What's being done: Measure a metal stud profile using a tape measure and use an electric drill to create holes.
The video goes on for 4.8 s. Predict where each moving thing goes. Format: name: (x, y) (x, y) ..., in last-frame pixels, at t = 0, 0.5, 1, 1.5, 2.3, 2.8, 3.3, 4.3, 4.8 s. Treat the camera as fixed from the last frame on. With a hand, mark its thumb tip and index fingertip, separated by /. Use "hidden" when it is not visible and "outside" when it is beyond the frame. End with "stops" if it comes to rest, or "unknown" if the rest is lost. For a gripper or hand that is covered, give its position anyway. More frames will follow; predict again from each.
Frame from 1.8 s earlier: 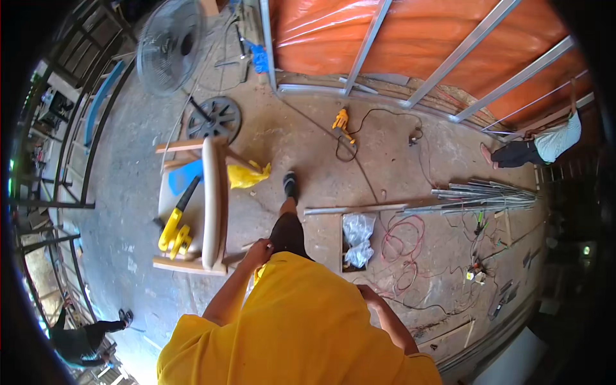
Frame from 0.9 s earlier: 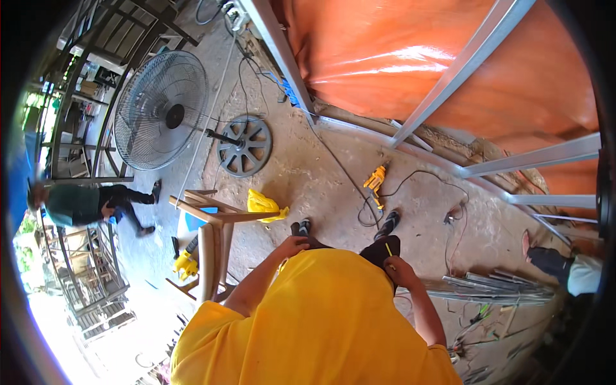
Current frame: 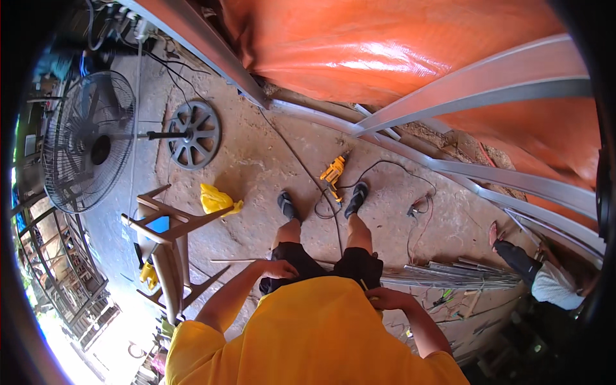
yellow electric drill: (333, 172) (333, 172) (335, 172) (330, 170) (244, 156) (245, 156) (245, 155) (244, 166) (244, 166)
yellow tape measure: (372, 296) (356, 199) (371, 172) (397, 183) (397, 175) (390, 171) (395, 176) (347, 160) (347, 165)
left hand: (294, 278)/(299, 276) (340, 192)/(339, 183) (347, 174)/(339, 158) (340, 174)/(333, 158) (254, 150)/(239, 147) (253, 151)/(243, 153) (248, 149)/(237, 147) (292, 155)/(291, 146) (345, 165)/(344, 165)
right hand: (367, 302)/(360, 298) (353, 204)/(352, 197) (365, 175)/(366, 170) (393, 188)/(395, 181) (391, 177)/(394, 169) (387, 176)/(387, 165) (389, 180)/(392, 172) (344, 164)/(344, 153) (343, 172)/(342, 151)

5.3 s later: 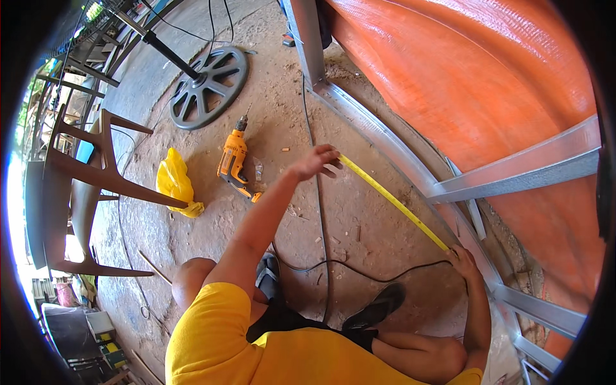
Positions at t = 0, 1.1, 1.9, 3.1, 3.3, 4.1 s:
yellow tape measure: (452, 253) (450, 240) (452, 229) (453, 233) (453, 234) (451, 229)
left hand: (337, 152)/(340, 155) (351, 137)/(350, 138) (355, 123)/(355, 122) (354, 123)/(357, 124) (354, 123)/(356, 123) (450, 194)/(459, 165)
right hand: (449, 252)/(452, 250) (448, 239)/(449, 237) (452, 228)/(452, 230) (452, 234)/(451, 237) (452, 233)/(452, 236) (450, 230)/(449, 231)

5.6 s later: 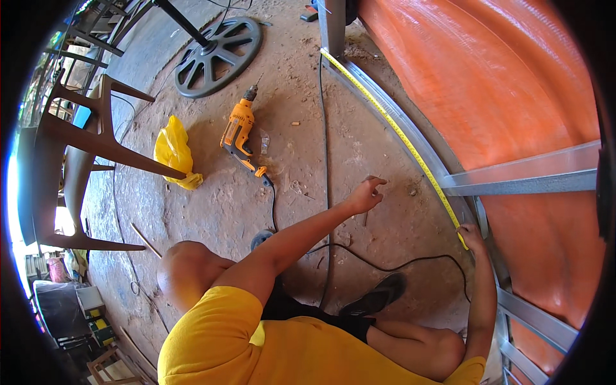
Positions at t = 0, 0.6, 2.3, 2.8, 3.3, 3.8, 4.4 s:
yellow tape measure: (462, 233) (457, 249) (458, 239) (452, 234) stops
left hand: (380, 196)/(385, 183) (375, 194)/(379, 179) (375, 201)/(379, 189) (393, 173)/(386, 157) (396, 151)/(385, 135) (394, 147)/(377, 131) (393, 147)/(377, 128)
right hand: (459, 229)/(457, 231) (455, 247)/(453, 248) (456, 240)/(455, 242) (452, 235)/(452, 235) (450, 230)/(450, 231) stops

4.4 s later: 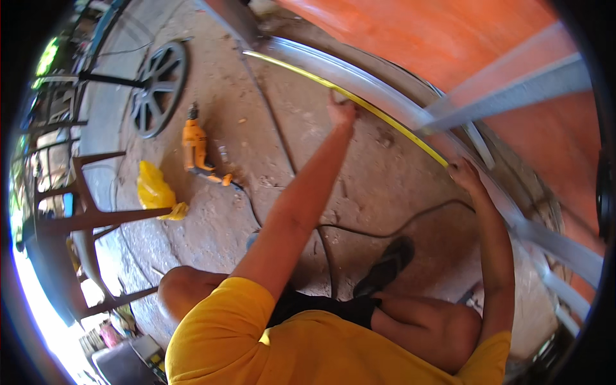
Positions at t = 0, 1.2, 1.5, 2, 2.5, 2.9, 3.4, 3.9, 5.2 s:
yellow tape measure: (451, 167) (446, 182) (444, 188) (440, 171) (439, 170) (442, 174) (446, 173) (448, 165) (449, 162)
left hand: (351, 102)/(329, 89) outside outside (361, 147)/(354, 134) (359, 113)/(361, 110) (365, 114)/(368, 111) (367, 113)/(369, 110) stops
right hand: (448, 167)/(449, 166) (444, 181)/(446, 183) (439, 187)/(440, 189) (438, 173)/(439, 173) (439, 168)/(441, 171) (442, 173)/(443, 174) (444, 172)/(446, 171) (446, 164)/(447, 162) (447, 162)/(450, 161)

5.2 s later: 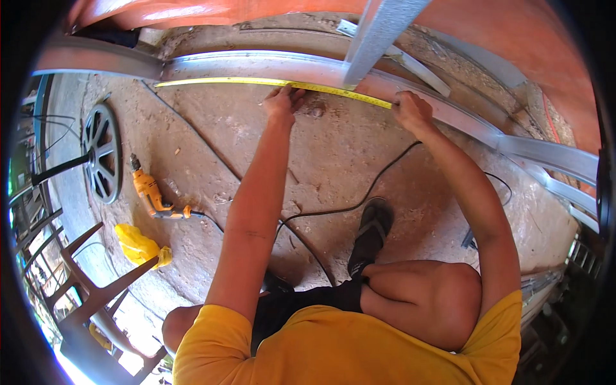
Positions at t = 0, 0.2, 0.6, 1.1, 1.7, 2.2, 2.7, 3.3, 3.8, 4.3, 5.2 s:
yellow electric drill: (148, 193) (148, 193) (148, 193) (148, 193) (148, 193) (148, 193) (148, 193) (151, 193) (147, 191) (176, 240) (321, 187)
yellow tape measure: (396, 106) (391, 106) (393, 107) (393, 107) (414, 180) (386, 199) (421, 182) (426, 202) stops
left hand: (289, 85)/(289, 83) (284, 86)/(285, 84) (280, 89)/(283, 87) (282, 127)/(281, 118) (266, 133)/(265, 124) (376, 192)/(381, 176) (186, 181)/(180, 179) (167, 215)/(170, 214) (153, 203)/(157, 196) (210, 269)/(206, 247) (347, 206)/(342, 197)
right hand: (395, 106)/(398, 104) (393, 106)/(395, 104) (392, 108)/(395, 103) (392, 108)/(395, 106) (410, 179)/(413, 176) (380, 194)/(394, 169) (417, 180)/(429, 162) (361, 104)/(361, 88) (357, 98)/(358, 90) (359, 94)/(359, 88) (361, 86)/(362, 81)

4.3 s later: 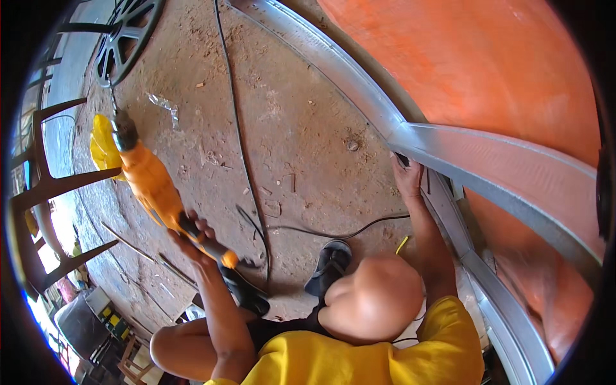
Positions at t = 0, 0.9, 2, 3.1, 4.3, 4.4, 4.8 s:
yellow electric drill: (154, 188) (315, 213) (321, 215) stops
left hand: (172, 228)/(178, 205) (323, 236)/(322, 225) (330, 237)/(329, 227) (333, 240)/(333, 230) stops

